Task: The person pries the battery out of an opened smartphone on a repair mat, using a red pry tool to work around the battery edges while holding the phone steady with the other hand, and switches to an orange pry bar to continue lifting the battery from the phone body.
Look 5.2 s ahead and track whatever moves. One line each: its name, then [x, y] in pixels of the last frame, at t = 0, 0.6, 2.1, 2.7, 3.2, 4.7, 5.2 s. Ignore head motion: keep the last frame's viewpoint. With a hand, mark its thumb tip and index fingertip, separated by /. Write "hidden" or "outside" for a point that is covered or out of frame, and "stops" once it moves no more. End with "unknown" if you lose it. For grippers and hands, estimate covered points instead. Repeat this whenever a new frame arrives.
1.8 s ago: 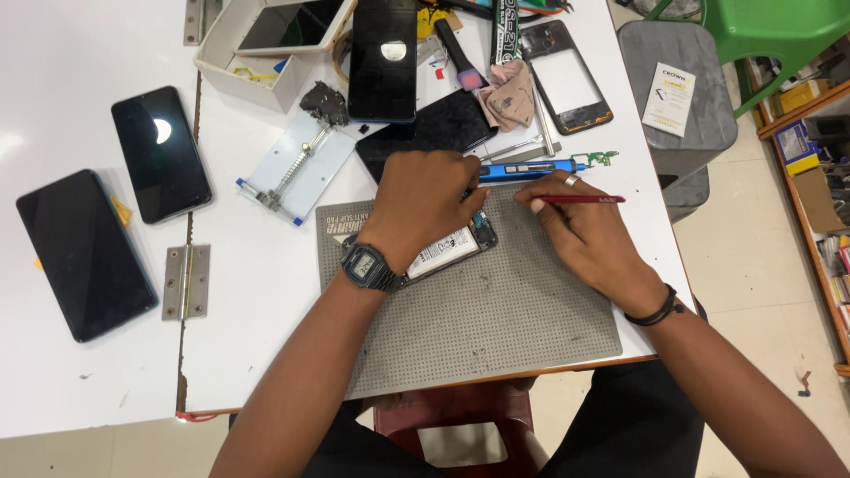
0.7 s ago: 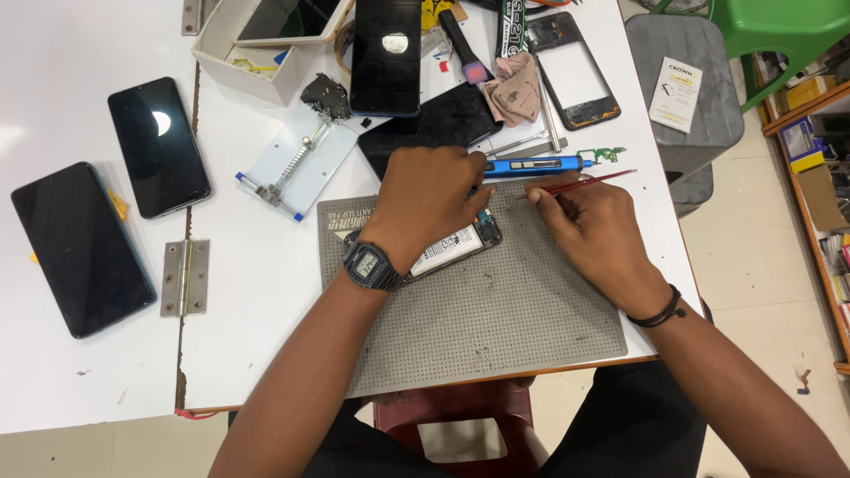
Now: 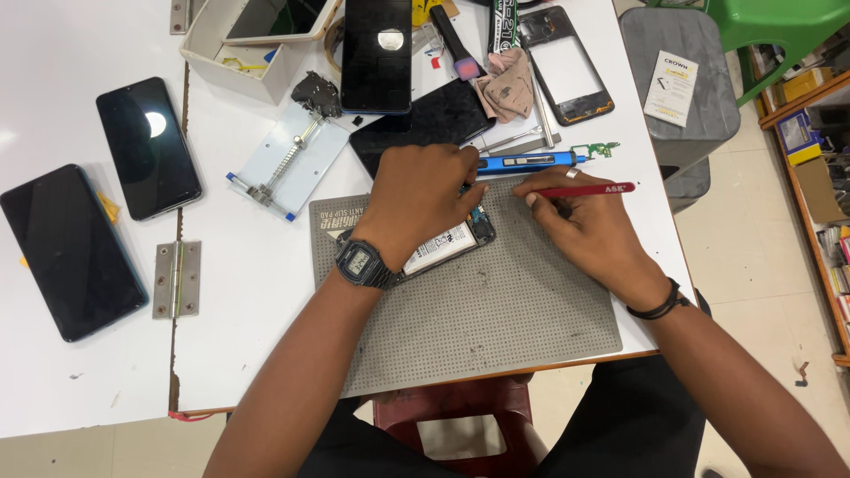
red tweezers: [576, 191] [577, 206] [578, 175] [574, 173] [579, 173] [571, 171] [596, 171]
left hand: [482, 190]/[465, 180] [483, 191]/[466, 181] [487, 193]/[471, 179] [488, 192]/[472, 171] [490, 194]/[474, 169] [491, 192]/[479, 167] [487, 195]/[471, 173]
right hand: [529, 198]/[518, 191] [539, 211]/[524, 207] [542, 194]/[538, 186] [532, 175]/[529, 181] [542, 174]/[544, 176] [529, 188]/[554, 186] [555, 183]/[553, 175]

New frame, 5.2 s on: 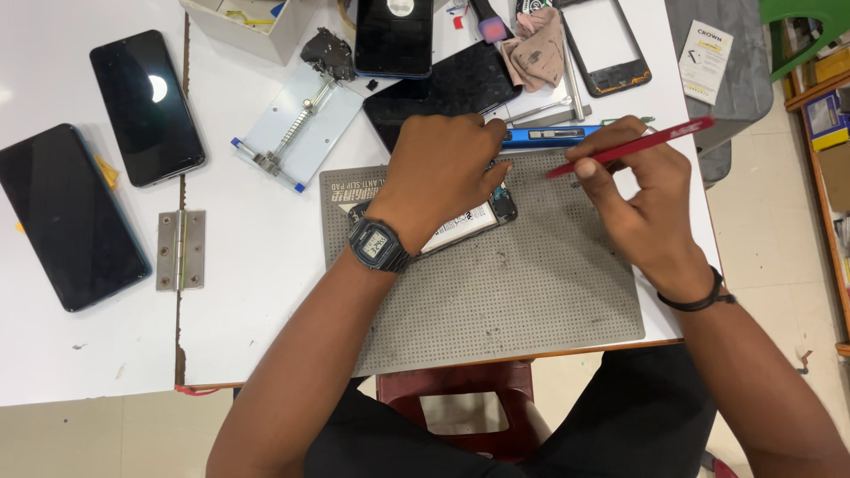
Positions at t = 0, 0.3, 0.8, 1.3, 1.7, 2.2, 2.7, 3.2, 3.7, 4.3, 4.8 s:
red tweezers: [624, 149] [566, 200] [596, 166] [612, 151] [639, 135] [633, 139] [637, 148] [637, 153] [629, 141] [635, 151] [631, 148]
right hand: [579, 160]/[577, 152] [537, 229]/[527, 227] [565, 181]/[564, 176] [578, 162]/[578, 158] [609, 144]/[610, 141] [603, 149]/[604, 145] [607, 155]/[609, 157] [610, 160]/[599, 158] [600, 155]/[604, 146] [609, 165]/[602, 158] [595, 152]/[597, 161]

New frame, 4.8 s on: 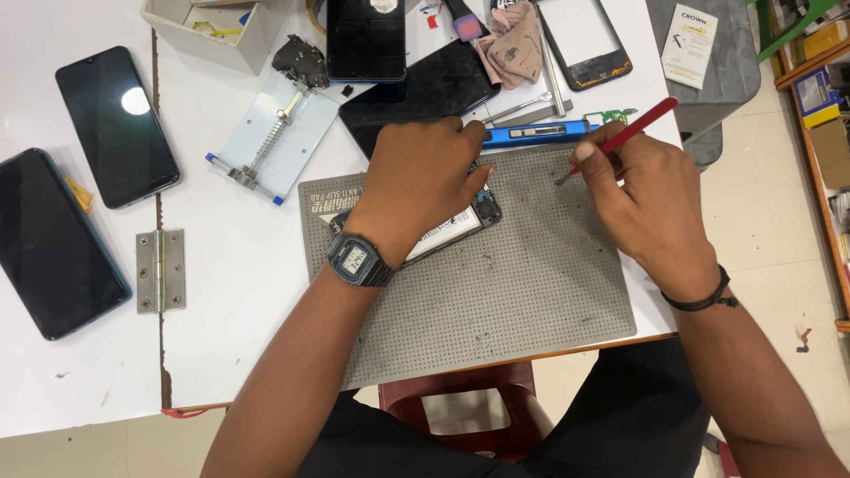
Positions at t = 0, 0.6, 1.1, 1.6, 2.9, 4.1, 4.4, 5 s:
red tweezers: [618, 139] [630, 143] [628, 128] [627, 144] [631, 142] [614, 146] [622, 137] [633, 131]
left hand: [487, 169]/[468, 150] [488, 168]/[467, 149] [488, 168]/[469, 149] [488, 168]/[469, 148] [490, 167]/[473, 147] [490, 167]/[476, 144] [494, 171]/[475, 152] [502, 194]/[471, 149]
right hand: [581, 145]/[584, 155] [595, 151]/[597, 157] [593, 151]/[610, 118] [602, 163]/[597, 153] [581, 171]/[591, 161] [588, 167]/[583, 160] [589, 166]/[591, 159] [596, 158]/[594, 153]

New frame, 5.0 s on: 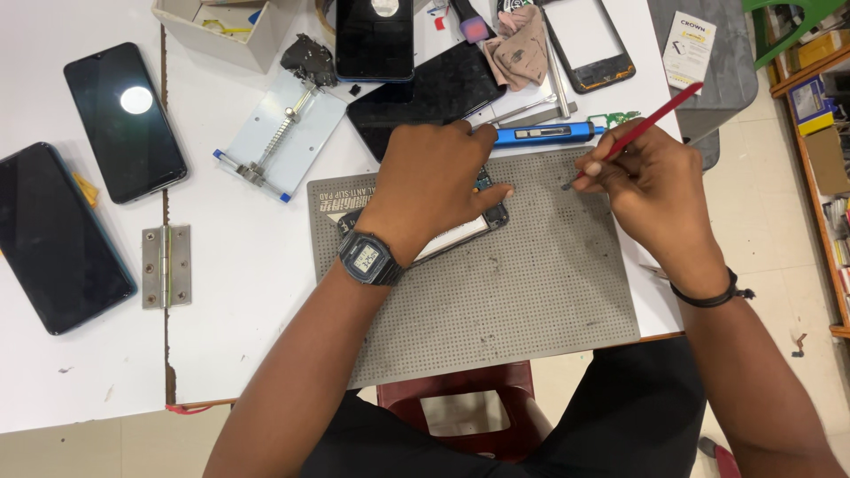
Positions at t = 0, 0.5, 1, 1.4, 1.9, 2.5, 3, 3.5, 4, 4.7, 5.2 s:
red tweezers: [634, 134] [626, 132] [575, 200] [583, 160] [582, 160] [596, 188] [585, 187] [575, 167] [538, 132] [529, 177] [577, 153]
opened smartphone with exposed battery: [428, 223] [428, 223] [427, 223] [433, 224] [432, 223] [434, 224] [434, 224] [434, 224] [434, 224] [416, 232] [427, 250]
left hand: [504, 195]/[474, 150] [511, 201]/[476, 150] [481, 156]/[458, 153] [490, 170]/[466, 158] [489, 206]/[481, 192] [483, 177]/[475, 176] [466, 153]/[443, 149] [473, 170]/[448, 167] [472, 170]/[446, 158] [488, 259]/[460, 180] [472, 140]/[443, 143]
right hand: [597, 161]/[596, 156] [600, 162]/[598, 151] [526, 233]/[535, 212] [534, 174]/[547, 173] [535, 173]/[546, 172] [540, 179]/[555, 185] [528, 179]/[516, 177] [518, 168]/[507, 175] [502, 130]/[542, 152] [522, 190]/[538, 185] [557, 178]/[549, 178]

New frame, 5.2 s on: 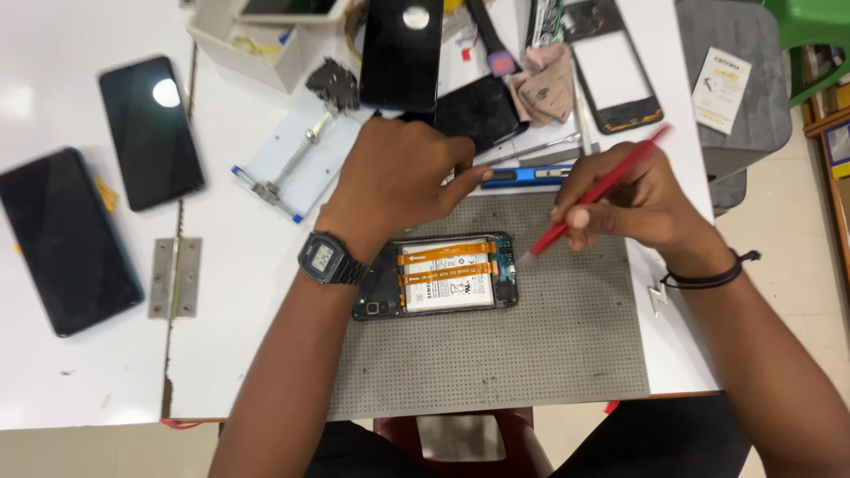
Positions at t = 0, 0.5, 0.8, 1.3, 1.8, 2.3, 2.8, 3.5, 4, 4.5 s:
red tweezers: [595, 193] [617, 213] [621, 215] [608, 218] stops
opened smartphone with exposed battery: [434, 276] [440, 292] [430, 293] [424, 295] stops
left hand: [489, 170]/[460, 170] [492, 235]/[466, 222] [480, 249]/[476, 247] [473, 263]/[473, 259] [478, 263]/[480, 260] [478, 271]/[480, 258] [479, 271]/[478, 260] [488, 279]/[482, 260] stops
right hand: [573, 216]/[565, 214] [576, 242]/[568, 233] [581, 249]/[574, 246] [566, 250]/[564, 249] stops

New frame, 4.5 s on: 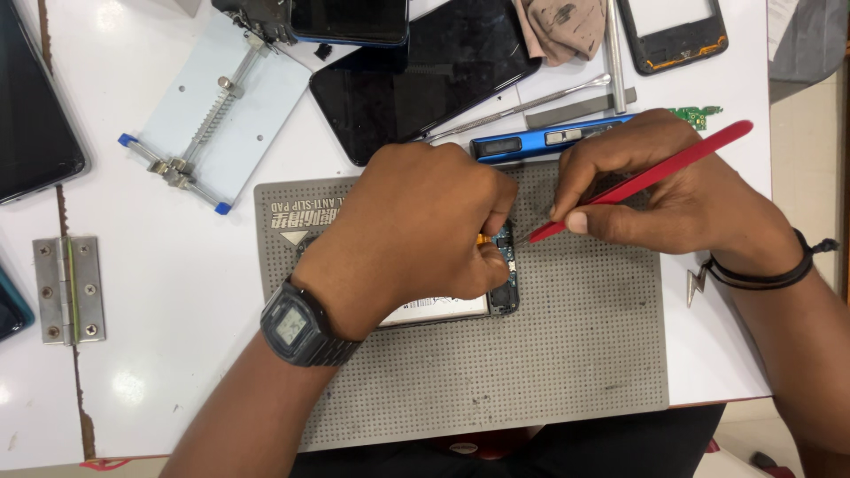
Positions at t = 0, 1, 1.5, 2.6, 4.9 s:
red tweezers: [631, 186] [627, 185] [636, 178] [586, 192] [578, 191]
opened smartphone with exposed battery: [409, 279] [414, 273] [419, 270] [422, 265] [443, 241]
left hand: [483, 256]/[473, 236] [468, 248]/[469, 212] [465, 212]/[468, 215] [487, 277]/[477, 220] [504, 257]/[495, 200]
right hand: [572, 225]/[571, 221] [573, 221]/[569, 216] [579, 214]/[575, 207] [554, 222]/[598, 218] outside

